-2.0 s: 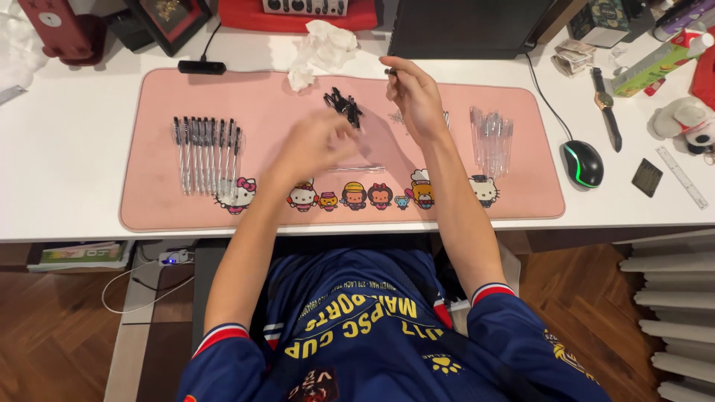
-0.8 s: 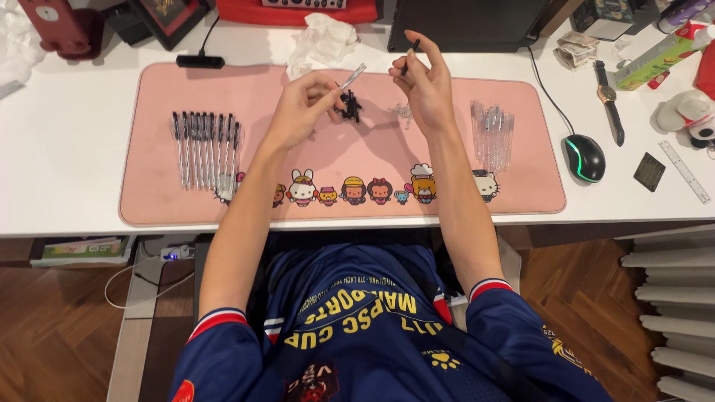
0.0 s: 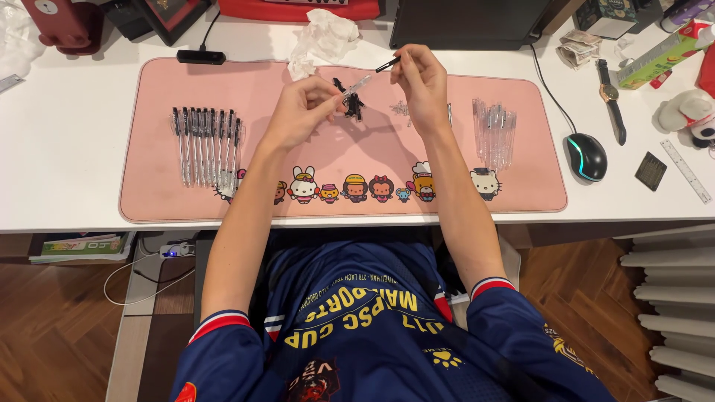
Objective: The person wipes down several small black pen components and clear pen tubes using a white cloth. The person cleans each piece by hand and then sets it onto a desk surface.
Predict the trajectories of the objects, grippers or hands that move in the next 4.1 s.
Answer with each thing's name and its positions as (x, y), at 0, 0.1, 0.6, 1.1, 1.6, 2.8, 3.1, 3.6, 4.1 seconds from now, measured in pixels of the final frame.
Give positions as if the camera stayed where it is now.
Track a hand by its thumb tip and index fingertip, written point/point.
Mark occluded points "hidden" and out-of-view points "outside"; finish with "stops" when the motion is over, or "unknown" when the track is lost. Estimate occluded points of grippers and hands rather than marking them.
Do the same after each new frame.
black pen cap: (388, 65) (385, 66) (377, 73) (366, 81) (366, 80) (361, 82) (362, 82) (360, 82) (370, 80)
right hand: (404, 55)/(397, 57) (401, 55)/(394, 58) (388, 63)/(382, 67) (375, 72)/(369, 75) (377, 71)/(363, 69) (372, 80)/(359, 68) (370, 84)/(359, 69) (360, 89)/(355, 68) (354, 91)/(353, 90)

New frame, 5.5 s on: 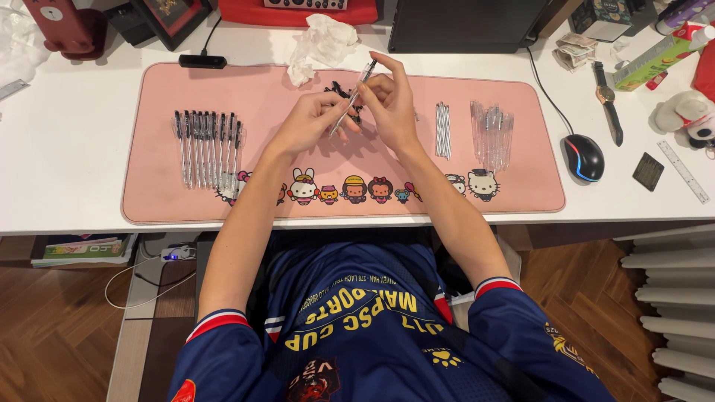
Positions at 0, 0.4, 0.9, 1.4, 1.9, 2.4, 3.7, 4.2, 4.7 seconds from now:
black pen cap: (369, 70) (367, 71) (373, 68) (383, 74) (387, 72) (391, 72) (381, 83) (377, 79) (344, 98)
clear pen barrel with ink refill: (350, 104) (349, 106) (350, 99) (347, 82) (350, 83) (353, 81) (347, 78) (341, 74) (313, 78)
left hand: (350, 102)/(355, 116) (350, 103)/(354, 118) (344, 96)/(348, 103) (334, 90)/(329, 85) (337, 93)/(333, 86) (336, 89)/(331, 84) (313, 72)/(315, 67) (315, 75)/(319, 62) (325, 78)/(329, 85)
right hand: (358, 84)/(370, 56) (357, 86)/(368, 57) (364, 80)/(375, 55) (377, 72)/(376, 74) (379, 71)/(374, 84) (379, 72)/(374, 87) (388, 66)/(380, 77) (381, 71)/(377, 74) (348, 100)/(357, 102)

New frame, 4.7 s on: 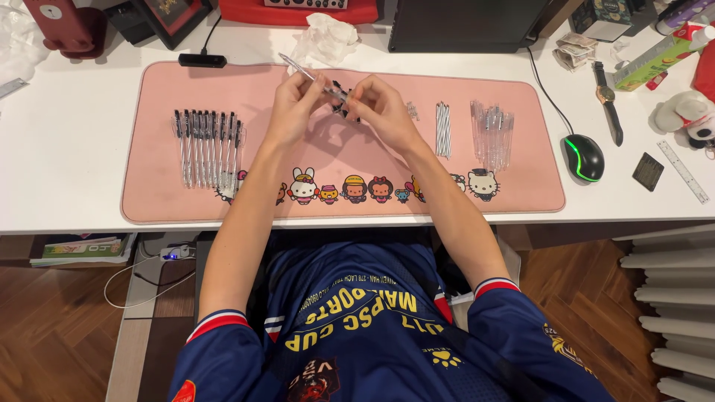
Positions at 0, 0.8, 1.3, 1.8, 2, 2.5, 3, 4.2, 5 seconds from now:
black pen cap: (344, 98) (324, 82) (311, 71) (295, 56) (259, 36) (150, 100) (167, 120) stops
clear pen barrel with ink refill: (313, 78) (354, 91) (346, 73) (326, 86) (286, 79) (154, 132) (172, 154) stops
left hand: (325, 78)/(329, 85) (324, 78)/(345, 85) (317, 75)/(318, 73) (315, 73)/(320, 75) (282, 67)/(288, 72) (154, 117)/(144, 117) (166, 133)/(158, 134) (356, 141)/(349, 147) (356, 141)/(349, 147)
right hand: (348, 100)/(357, 102) (373, 79)/(375, 82) (379, 74)/(377, 75) (346, 110)/(345, 101) (338, 118)/(333, 106) (339, 120)/(331, 104) (340, 118)/(334, 105) (514, 123)/(519, 141) (517, 130)/(518, 142)

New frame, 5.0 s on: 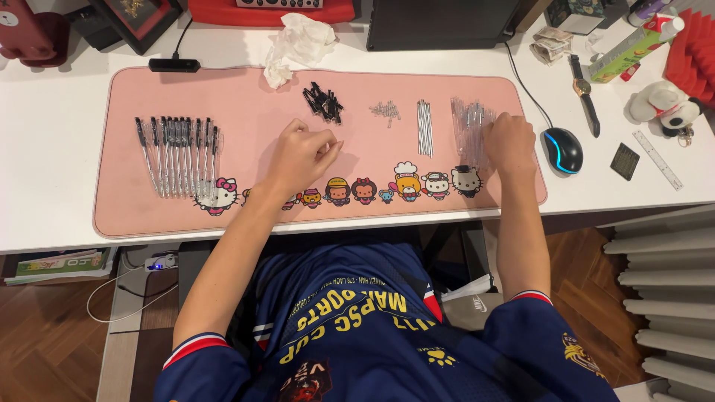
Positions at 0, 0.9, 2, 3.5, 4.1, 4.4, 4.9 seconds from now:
empty clear pen tube: (488, 136) (363, 77) (227, 51) (312, 94) (313, 94) (315, 96) (310, 91)
small white cloth: (278, 70) (278, 70) (277, 66) (331, 106) (329, 107) (334, 107) (338, 110)
left hand: (337, 144)/(331, 151) (335, 95)/(336, 89) (218, 51)/(219, 50) (322, 96)/(321, 94) (322, 97)/(323, 92) (320, 94)/(324, 91) (306, 85)/(310, 91)
right hand: (498, 127)/(499, 138) (387, 94)/(380, 89) (278, 86)/(265, 54) (317, 110)/(317, 88) (329, 99)/(325, 109) (332, 98)/(329, 107) (331, 97)/(354, 117)

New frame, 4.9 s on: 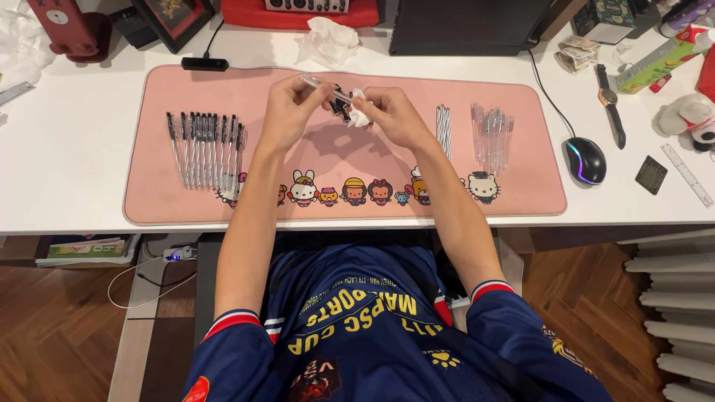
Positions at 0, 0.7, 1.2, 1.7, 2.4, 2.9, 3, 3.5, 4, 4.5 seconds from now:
empty clear pen tube: (332, 92) (292, 61) (340, 86) (320, 75) (328, 74) (335, 77) (340, 78) (350, 90) (354, 92) (361, 87)
small white cloth: (359, 111) (360, 107) (357, 97) (344, 92) (350, 86) (336, 90) (338, 86) (352, 94) (354, 93) (362, 89)
left hand: (329, 85)/(332, 91) (302, 65)/(310, 63) (343, 94)/(343, 96) (336, 88)/(331, 93) (325, 81)/(338, 84) (332, 86)/(338, 89) (332, 96)/(341, 90) (344, 99)/(337, 101) (345, 106)/(348, 102) (355, 103)/(346, 107)
right hand: (353, 98)/(374, 118) (357, 94)/(355, 113) (359, 86)/(375, 92) (357, 88)/(363, 81) (358, 88)/(364, 88) (356, 91)/(346, 89) (350, 91)/(358, 71) (347, 100)/(360, 82) (348, 96)/(347, 96) (360, 87)/(354, 89)

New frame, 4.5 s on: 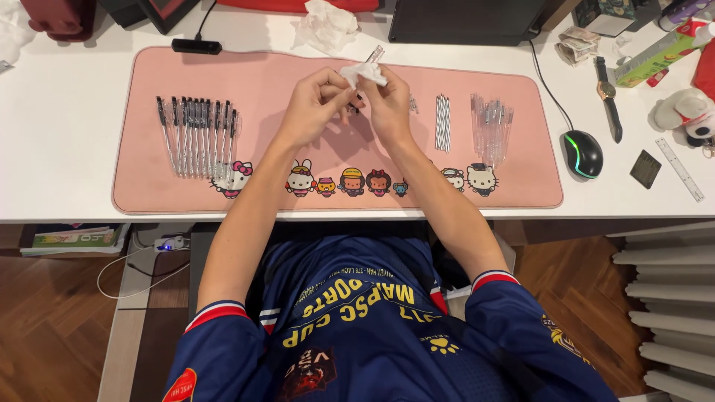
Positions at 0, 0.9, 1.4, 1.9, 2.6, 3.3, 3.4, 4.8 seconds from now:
empty clear pen tube: (362, 74) (360, 75) (358, 77) (364, 76) (362, 71) (347, 94) (348, 99) (330, 77)
small white cloth: (364, 75) (367, 74) (368, 70) (376, 63) (369, 73) (350, 94) (349, 95) (352, 101)
left hand: (355, 89)/(346, 94) (349, 81)/(358, 102) (350, 85)/(356, 101) (351, 87)/(350, 107) (353, 86)/(352, 105) (330, 66)/(344, 68) (334, 67)/(347, 63) (311, 53)/(315, 61)
right hand: (361, 73)/(355, 75) (362, 70)/(356, 79) (366, 69)/(360, 74) (383, 57)/(374, 62) (371, 67)/(364, 67) (347, 88)/(339, 104) (345, 90)/(343, 110) (346, 93)/(341, 116)

